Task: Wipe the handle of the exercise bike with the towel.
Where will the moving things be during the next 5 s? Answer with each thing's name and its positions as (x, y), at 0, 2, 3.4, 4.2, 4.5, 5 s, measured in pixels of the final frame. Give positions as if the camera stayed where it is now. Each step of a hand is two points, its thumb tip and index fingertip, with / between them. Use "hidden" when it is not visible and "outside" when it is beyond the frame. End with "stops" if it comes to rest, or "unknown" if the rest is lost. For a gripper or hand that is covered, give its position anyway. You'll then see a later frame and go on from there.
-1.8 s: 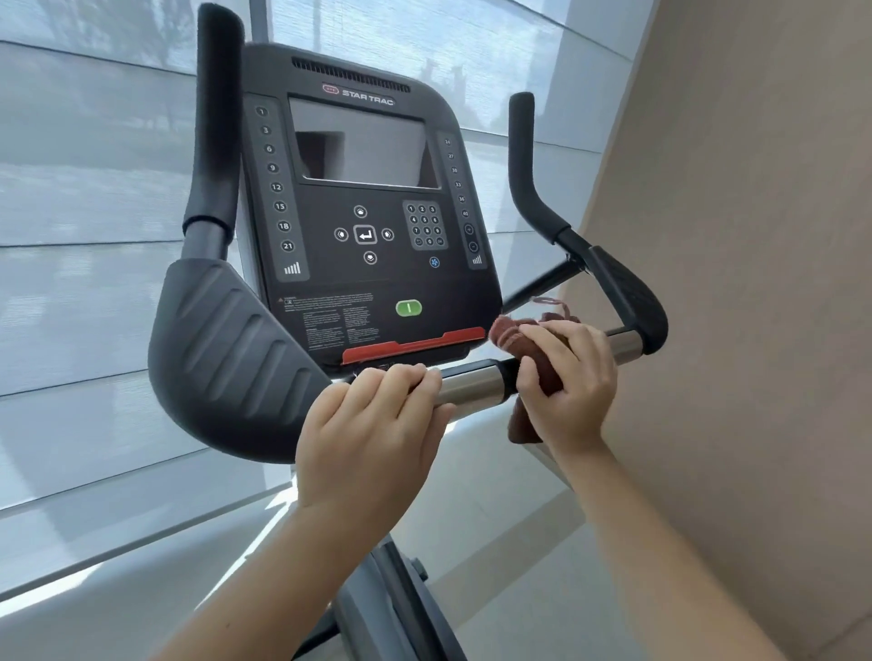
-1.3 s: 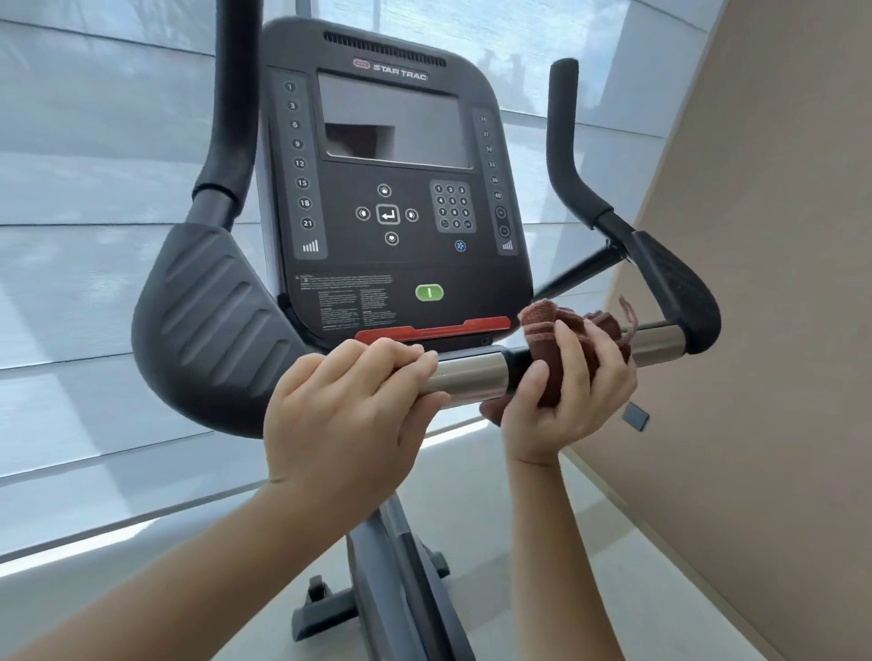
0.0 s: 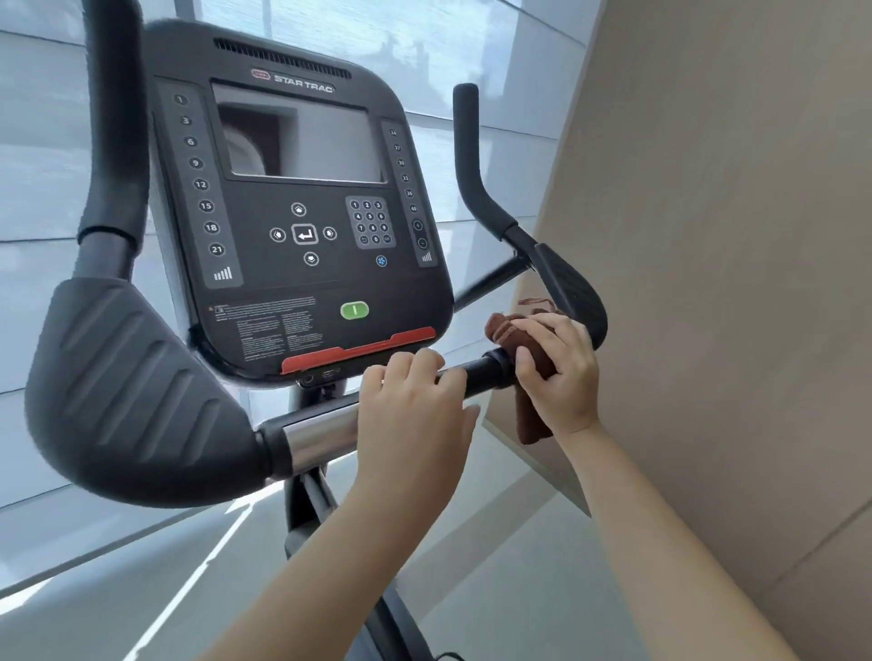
brown towel: (531, 357) (562, 356) (541, 359) (528, 374) (524, 412) outside
left hand: (464, 417)/(446, 400) (491, 376)/(474, 362) (486, 373)/(469, 370) (497, 381)/(484, 373) (446, 447)/(459, 417) outside/(553, 630)
right hand: (526, 337)/(519, 321) (543, 353)/(542, 329) (517, 335)/(498, 319) (510, 346)/(508, 323) (503, 387)/(505, 354) (667, 647)/(660, 577)

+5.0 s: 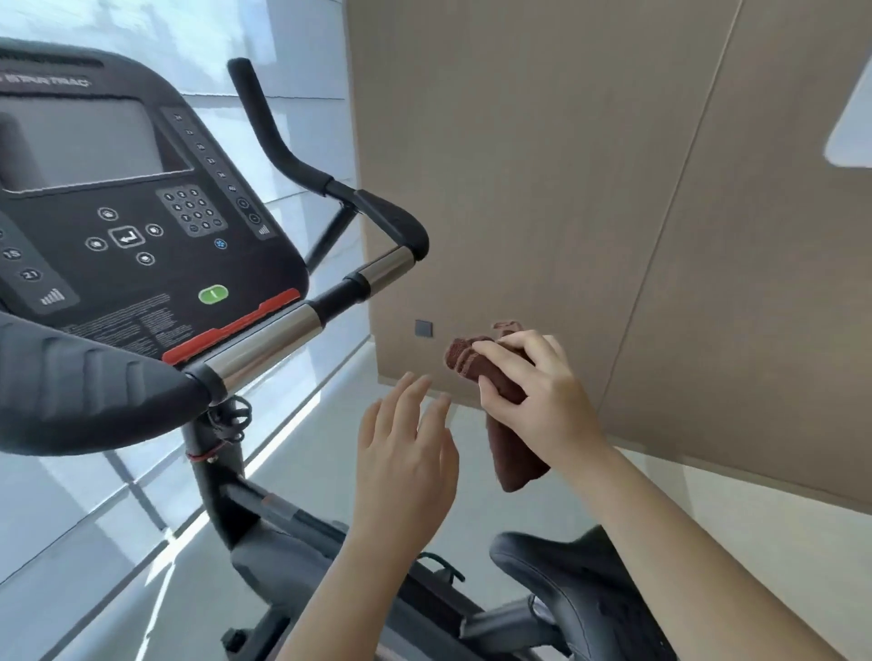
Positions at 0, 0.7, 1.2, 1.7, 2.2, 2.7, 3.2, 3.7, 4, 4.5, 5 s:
brown towel: (504, 398) outside outside outside (669, 263) (550, 233) (483, 230) (400, 215) (421, 224) (422, 228) (412, 222)
left hand: (438, 437)/(438, 403) outside outside (832, 332)/(819, 320) (625, 281)/(610, 273) (526, 248)/(512, 239) (472, 242)/(451, 242) (416, 245)/(386, 246) (417, 243)/(388, 249) (419, 251)/(391, 250) (420, 251)/(393, 251)
right hand: (487, 368)/(478, 343) outside outside outside (660, 251)/(647, 239) (542, 225)/(529, 215) (475, 219)/(459, 211) (385, 213)/(364, 199) (415, 221)/(394, 218) (407, 220)/(389, 216) (390, 208)/(374, 199)

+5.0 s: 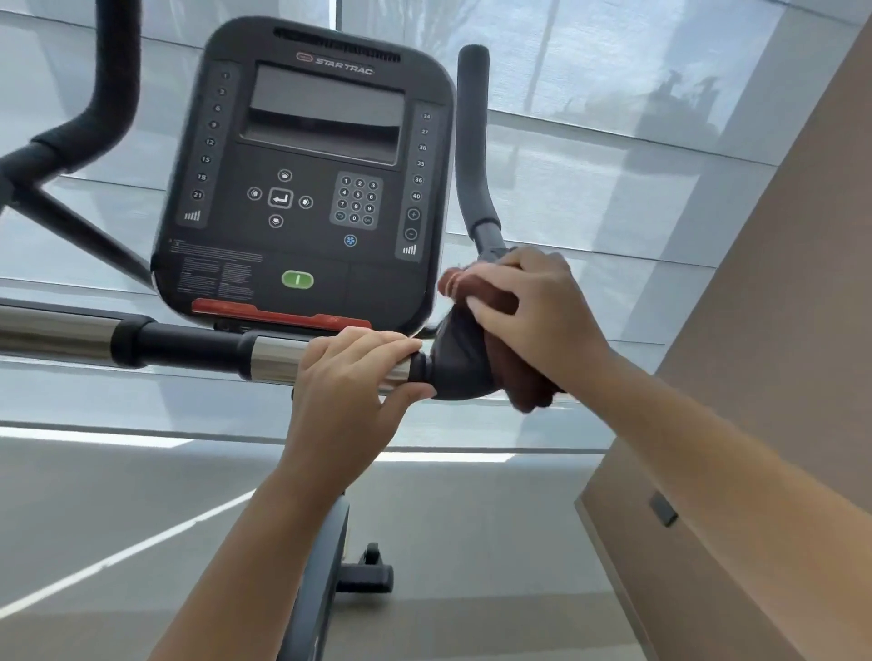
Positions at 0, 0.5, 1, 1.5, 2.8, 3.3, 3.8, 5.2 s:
brown towel: (507, 333) (520, 303) (536, 288) (539, 288) (503, 349) (528, 319) (531, 282) (519, 243)
left hand: (433, 380)/(411, 350) (426, 389)/(409, 354) (425, 393)/(407, 356) (432, 382)/(409, 354) (422, 390)/(413, 355) (451, 389)/(413, 355) (482, 379)/(457, 339) (512, 263)/(516, 239)
right hand: (469, 287)/(461, 263) (485, 263)/(475, 242) (506, 259)/(498, 232) (514, 265)/(504, 237) (485, 318)/(491, 288) (486, 313)/(483, 271) (501, 262)/(488, 236) (501, 224)/(499, 201)

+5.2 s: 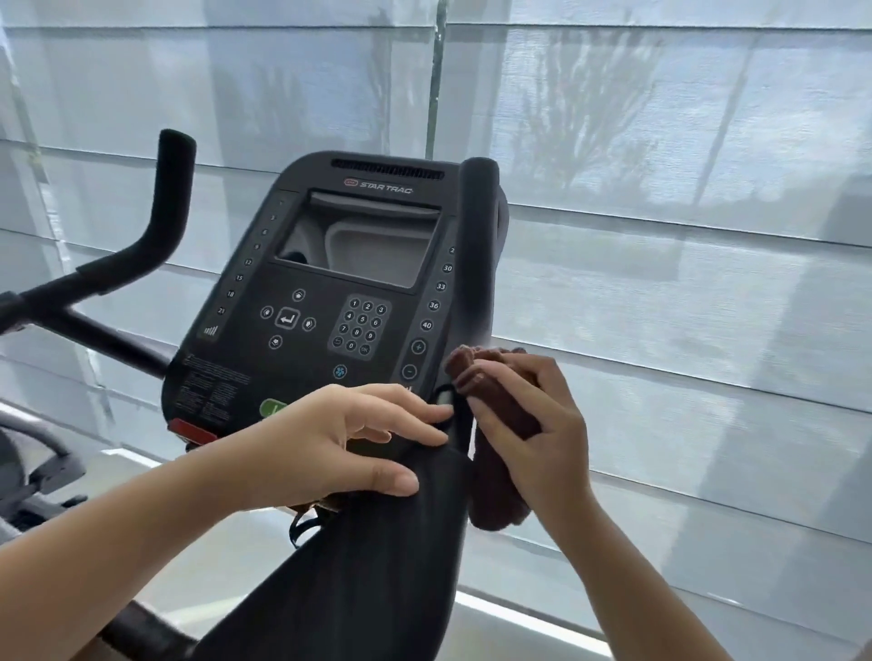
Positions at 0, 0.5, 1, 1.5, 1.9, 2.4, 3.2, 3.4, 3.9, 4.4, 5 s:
brown towel: (499, 428) (499, 361) (497, 247) (493, 251) (506, 340) (495, 396) (484, 252) (481, 230) (476, 235) (483, 317) (502, 375)
left hand: (424, 491)/(461, 438) (432, 493)/(460, 445) (428, 492)/(458, 443) (430, 491)/(461, 440) (420, 481)/(455, 438) (431, 466)/(459, 427) (422, 467)/(436, 429) (423, 467)/(429, 426) (421, 466)/(447, 420) (418, 469)/(449, 422) (411, 475)/(440, 430)
right hand: (473, 395)/(473, 359) (473, 339)/(468, 307) (470, 237)/(469, 205) (473, 230)/(484, 193) (466, 328)/(455, 290) (449, 383)/(434, 342) (451, 251)/(450, 212) (447, 226)/(449, 191) (437, 223)/(440, 189) (426, 296)/(434, 276) (468, 333)/(455, 300)

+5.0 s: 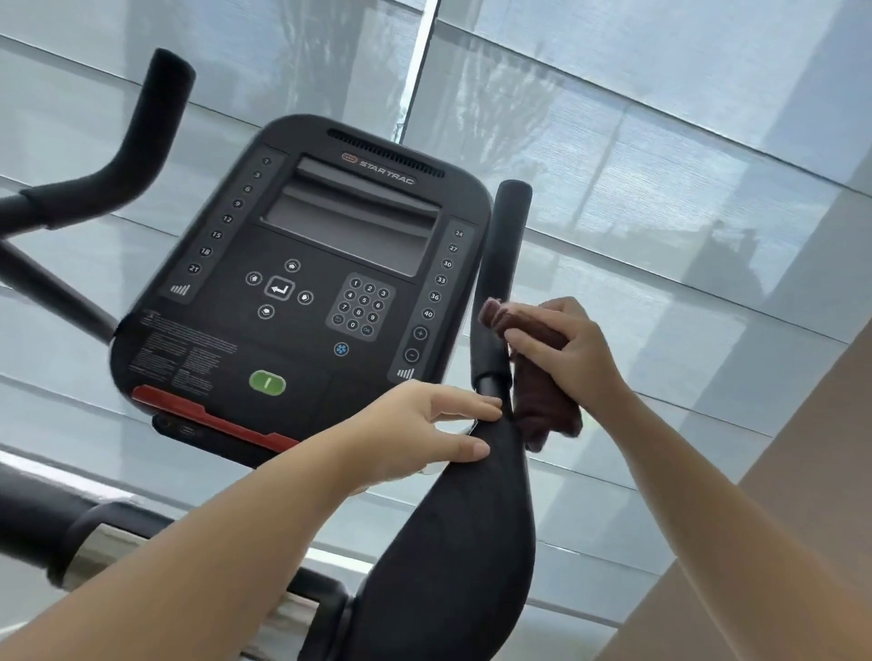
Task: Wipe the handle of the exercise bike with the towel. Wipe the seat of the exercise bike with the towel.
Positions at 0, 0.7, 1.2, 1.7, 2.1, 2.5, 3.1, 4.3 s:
brown towel: (538, 368) (535, 417) (561, 474) (573, 624) outside hidden hidden hidden
left hand: (486, 444)/(507, 409) (486, 453)/(503, 415) (505, 534)/(496, 459) outside/(396, 583) outside unknown
right hand: (508, 331)/(505, 302) (502, 376)/(505, 344) (512, 420)/(519, 393) (522, 539)/(514, 487) outside unknown

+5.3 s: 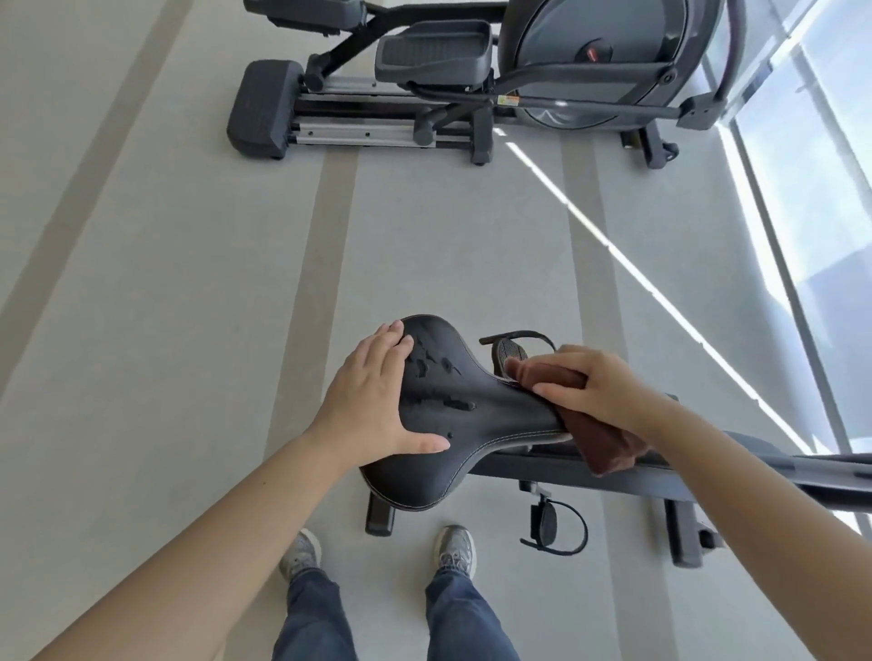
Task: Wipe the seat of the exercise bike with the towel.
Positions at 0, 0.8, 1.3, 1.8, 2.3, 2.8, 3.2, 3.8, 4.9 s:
brown towel: (578, 409) (464, 462) (493, 467) (490, 469) (474, 465) (445, 442) (456, 445) (502, 426) (447, 426)
left hand: (457, 438)/(411, 319) (411, 440)/(420, 327) (375, 442)/(449, 343) (385, 438)/(417, 358) (380, 424)/(440, 356) (368, 387)/(436, 351) (373, 361)/(451, 352) stops
right hand: (531, 387)/(519, 370) (449, 427)/(470, 402) (501, 425)/(533, 409) (494, 427)/(528, 409) (503, 412)/(533, 400) (480, 386)/(514, 387) (504, 392)/(535, 405) (529, 376)/(572, 378) (485, 383)/(528, 393)

